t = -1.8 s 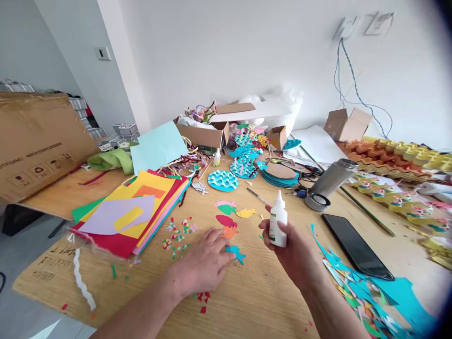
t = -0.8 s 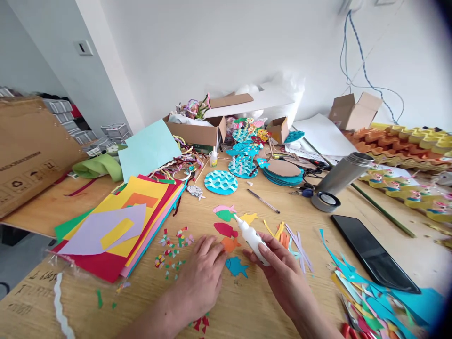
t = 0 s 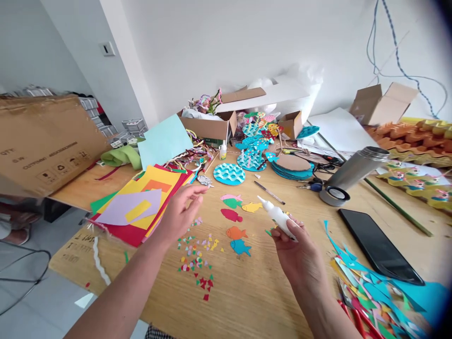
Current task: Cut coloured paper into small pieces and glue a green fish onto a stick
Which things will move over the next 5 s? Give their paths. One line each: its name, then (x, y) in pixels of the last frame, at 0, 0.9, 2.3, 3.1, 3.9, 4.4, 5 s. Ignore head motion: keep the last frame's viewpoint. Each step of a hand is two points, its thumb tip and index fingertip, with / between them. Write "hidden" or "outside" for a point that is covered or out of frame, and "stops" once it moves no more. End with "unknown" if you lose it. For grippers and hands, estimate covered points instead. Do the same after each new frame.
white glue bottle: (280, 218) (285, 217) (293, 216) (291, 222) (292, 221) (296, 221) (285, 227)
green paper fish: (232, 203) hidden (251, 265) (247, 268) (250, 253) (246, 241) (246, 241)
blue paper fish: (240, 247) (240, 247) (240, 247) (241, 219) (237, 210) stops
orange paper fish: (236, 233) (236, 233) (236, 233) (234, 210) (234, 202) stops
red paper fish: (231, 216) (231, 216) (231, 216) (227, 206) (226, 202) stops
right hand: (288, 221)/(292, 219) (295, 219)/(296, 219) (304, 223)/(304, 212) (304, 224)/(299, 220) (304, 223)/(306, 226) (309, 222)/(302, 219) (294, 224)/(287, 212)

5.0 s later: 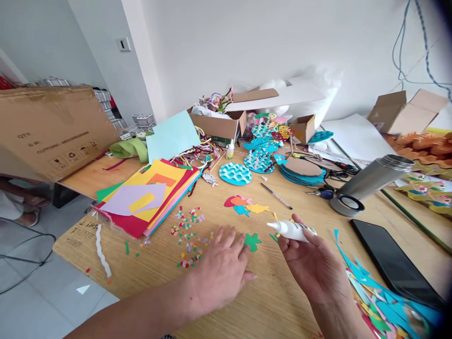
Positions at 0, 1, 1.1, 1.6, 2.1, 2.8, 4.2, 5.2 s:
white glue bottle: (293, 231) (285, 227) (287, 231) (264, 220) (266, 226) (266, 228) (261, 229) (260, 228)
left hand: (260, 278)/(250, 250) (273, 291)/(250, 254) (273, 291)/(249, 253) (267, 289)/(250, 251) stops
right hand: (304, 229)/(297, 216) (298, 225)/(289, 219) (299, 224)/(290, 222) (267, 216)/(262, 217) (259, 220)/(263, 227) (258, 224)/(264, 230) (251, 230)/(259, 234) (250, 229)/(259, 233)

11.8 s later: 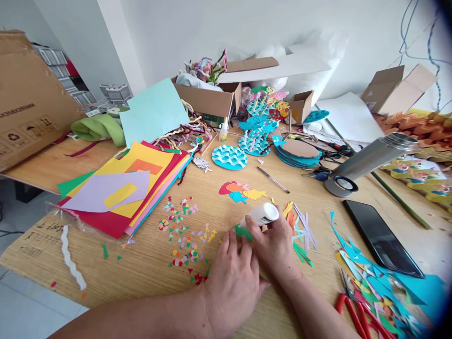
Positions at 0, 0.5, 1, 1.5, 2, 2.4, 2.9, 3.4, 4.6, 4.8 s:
white glue bottle: (261, 215) (264, 213) (268, 216) (264, 214) (261, 214) (261, 214) (261, 214) (262, 214) (267, 212) (271, 213)
left hand: (267, 280)/(252, 242) (268, 280)/(249, 247) (267, 279)/(251, 246) (267, 280)/(250, 246) (266, 279)/(251, 243) (266, 279)/(251, 243) (267, 279)/(251, 243) (267, 280)/(250, 244) (267, 280)/(249, 249) (268, 281)/(248, 250)
right hand: (248, 216)/(258, 221) (253, 213)/(262, 217) (252, 214)/(263, 220) (251, 215)/(263, 220) (249, 215)/(259, 220) (249, 215)/(259, 220) (249, 215)/(259, 219) (250, 215)/(259, 219) (257, 210)/(263, 215) (263, 208)/(265, 215)

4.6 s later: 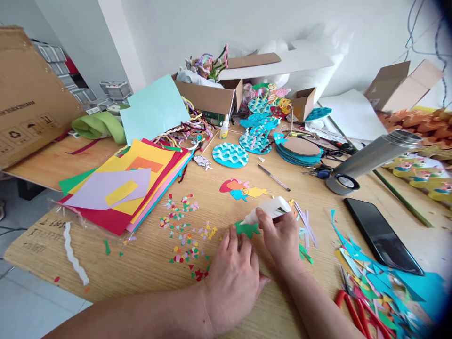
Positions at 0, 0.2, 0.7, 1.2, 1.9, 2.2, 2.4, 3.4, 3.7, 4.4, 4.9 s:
white glue bottle: (268, 210) (271, 210) (267, 214) (264, 215) (262, 216) (269, 213) (270, 213) (270, 214) (269, 215) (267, 215) (277, 211)
right hand: (258, 208)/(263, 213) (264, 205)/(266, 213) (256, 212)/(263, 216) (252, 218)/(262, 221) (250, 218)/(260, 220) (260, 210)/(264, 216) (260, 211)/(265, 217) (258, 214)/(267, 218) (256, 216)/(267, 220) (254, 217)/(266, 220) (268, 208)/(274, 216)

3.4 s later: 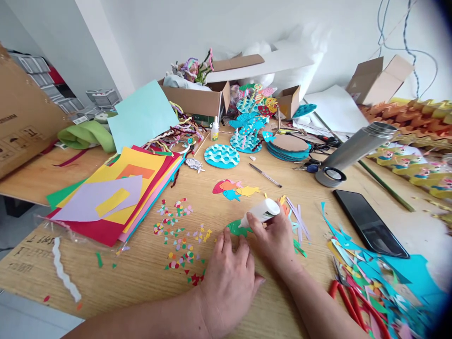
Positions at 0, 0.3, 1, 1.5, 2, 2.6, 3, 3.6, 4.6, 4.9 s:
right hand: (249, 213)/(259, 216) (248, 215)/(259, 218) (246, 216)/(257, 218) (259, 206)/(265, 214) (252, 210)/(263, 214) (250, 211)/(260, 214) (250, 211)/(260, 214) (255, 210)/(265, 213) (249, 217)/(259, 218) (249, 219)/(258, 219)

